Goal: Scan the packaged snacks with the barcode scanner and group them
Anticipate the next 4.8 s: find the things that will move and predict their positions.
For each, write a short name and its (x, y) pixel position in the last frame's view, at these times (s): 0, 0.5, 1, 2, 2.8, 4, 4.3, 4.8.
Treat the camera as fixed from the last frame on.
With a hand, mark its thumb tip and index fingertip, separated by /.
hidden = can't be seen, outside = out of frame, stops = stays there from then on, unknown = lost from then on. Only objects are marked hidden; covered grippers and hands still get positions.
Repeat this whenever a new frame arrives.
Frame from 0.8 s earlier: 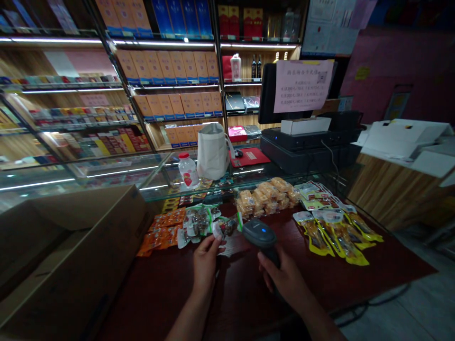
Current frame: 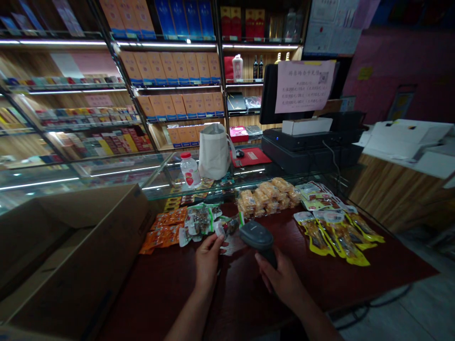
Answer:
gray handheld barcode scanner: (259, 240) (273, 244) (303, 239) (361, 245) (327, 240) (291, 245) (289, 243) (295, 238)
green and white snack packet: (227, 227) (180, 224) (179, 230) stops
clear pack of golden crackers: (246, 199) (246, 199) (246, 199) (246, 199) hidden (271, 258) (267, 253) (254, 245)
left hand: (225, 235)/(224, 234) (183, 229)/(180, 228) (189, 235)/(190, 241) (297, 228)/(294, 230) unknown
right hand: (257, 253)/(259, 260) (270, 256)/(271, 263) (301, 249)/(299, 256) (348, 246)/(343, 252) (319, 246)/(315, 250) (283, 254)/(282, 253) (280, 254)/(279, 252) (284, 252)/(283, 250)

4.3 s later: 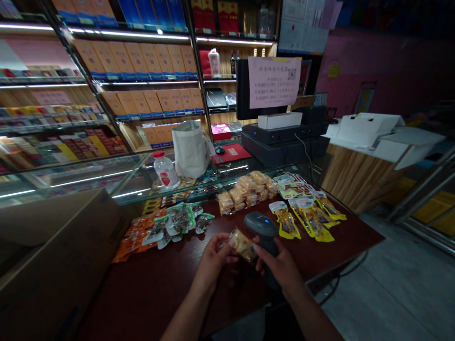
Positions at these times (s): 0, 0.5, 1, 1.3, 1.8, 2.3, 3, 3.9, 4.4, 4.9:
gray handheld barcode scanner: (264, 233) (267, 227) (255, 246) (250, 247) (243, 255) (245, 252) (251, 248) (258, 246) (256, 246) (267, 235)
clear pack of golden crackers: (243, 245) (229, 240) (210, 232) (208, 232) (187, 250) (128, 288) (109, 285) (110, 274) (107, 271) (100, 280)
left hand: (236, 241)/(231, 240) (218, 245)/(212, 241) (196, 241)/(192, 238) (194, 241)/(191, 237) (171, 256)/(171, 253) (116, 274)/(119, 275) (104, 301)/(124, 274) (103, 296)/(122, 268) (103, 289)/(119, 267) (220, 227)/(222, 213)
right hand: (254, 244)/(255, 242) (255, 241)/(257, 240) (252, 263)/(253, 252) (248, 265)/(248, 249) (241, 271)/(243, 262) (240, 270)/(246, 269) (245, 266)/(254, 269) (255, 263)/(262, 268) (252, 264)/(260, 270) (260, 251)/(265, 259)

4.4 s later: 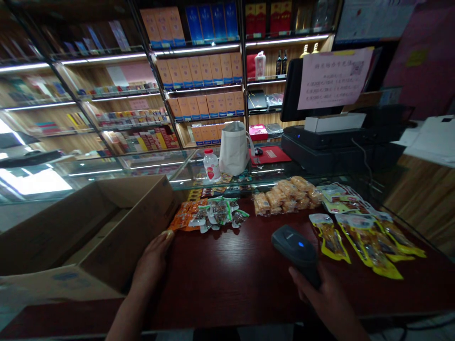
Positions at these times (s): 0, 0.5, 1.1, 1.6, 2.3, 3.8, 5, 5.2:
gray handheld barcode scanner: (296, 251) (310, 242) (319, 241) (309, 233) (292, 249) (286, 258) (292, 256) (298, 247)
clear pack of golden crackers: (261, 201) (261, 201) (269, 215) (280, 248) (249, 228) (221, 242) (178, 238) (176, 241)
left hand: (163, 249)/(173, 235) (255, 222)/(258, 210) (274, 225)/(262, 195) (272, 248)/(265, 232) (241, 235)/(236, 228) (210, 242)/(211, 236) (171, 255)/(180, 241) (225, 237)/(230, 227)
right hand: (291, 268)/(298, 277) (301, 257)/(304, 267) (308, 249)/(306, 248) (294, 250)/(298, 244) (289, 264)/(289, 262) (282, 275)/(289, 284) (287, 274)/(294, 282) (296, 260)/(294, 270)

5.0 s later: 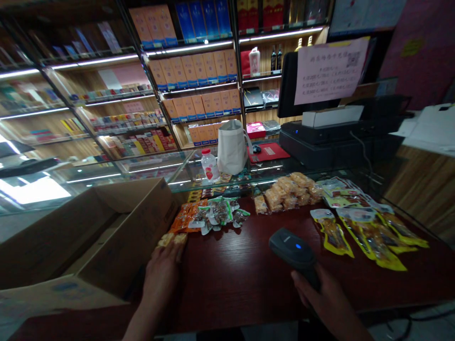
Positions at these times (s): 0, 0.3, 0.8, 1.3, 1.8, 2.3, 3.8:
gray handheld barcode scanner: (294, 254) (300, 245) (311, 247) (308, 241) (302, 244) (304, 251) (292, 265)
clear pack of golden crackers: (260, 204) (260, 204) (260, 202) (277, 243) (280, 256) (254, 239) (242, 235)
left hand: (172, 259)/(181, 244) (226, 238)/(230, 228) (258, 210)/(260, 193) (275, 253)/(265, 222) (269, 258)/(264, 242) (243, 244)/(235, 244) (228, 243)/(225, 246)
right hand: (291, 272)/(297, 280) (299, 258)/(297, 268) (315, 256)/(301, 267) (295, 252)/(294, 255) (290, 262)/(294, 262) (303, 260)/(301, 274) (291, 279)/(295, 293)

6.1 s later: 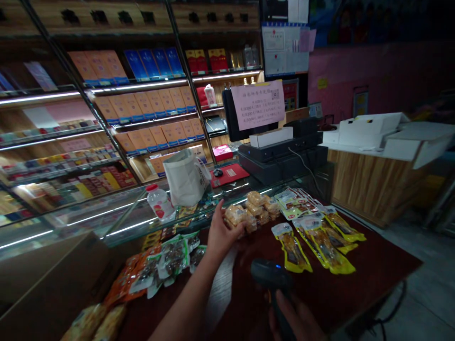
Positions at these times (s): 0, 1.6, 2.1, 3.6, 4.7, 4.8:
gray handheld barcode scanner: (273, 282) (269, 314) (258, 327) (254, 329) (268, 322) (269, 323)
clear pack of golden crackers: (235, 215) (210, 303) (205, 302) (89, 339) (101, 327) (102, 328)
left hand: (244, 222)/(225, 200) (189, 315)/(186, 309) (182, 315)/(180, 309) outside (133, 329)/(135, 313) (135, 328)/(135, 314)
right hand: (278, 287)/(270, 310) outside outside/(251, 325) outside outside outside

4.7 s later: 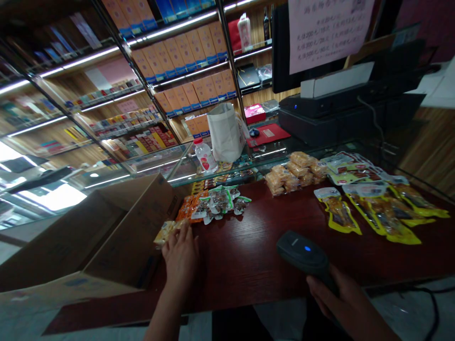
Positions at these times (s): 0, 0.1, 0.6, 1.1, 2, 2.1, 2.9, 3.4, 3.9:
gray handheld barcode scanner: (305, 256) (306, 256) (312, 246) (331, 245) (320, 229) (319, 229) (300, 248) (299, 249) (299, 253)
clear pack of golden crackers: (280, 172) (280, 172) (280, 172) (280, 169) (291, 247) (291, 246) (251, 219) (250, 222) (240, 227)
left hand: (196, 237)/(195, 228) (197, 237)/(194, 229) (244, 220)/(246, 214) (282, 179)/(278, 158) (276, 244)/(274, 237) (277, 246)/(272, 240) (236, 226)/(232, 224) (236, 228)/(232, 226) (225, 234)/(221, 235)
right hand: (305, 275)/(311, 285) (306, 274)/(313, 286) (313, 261)/(316, 277) (333, 257)/(326, 271) (304, 251)/(308, 239) (303, 250)/(307, 239) (300, 268)/(298, 261) (298, 268)/(293, 251) (296, 271)/(295, 260)

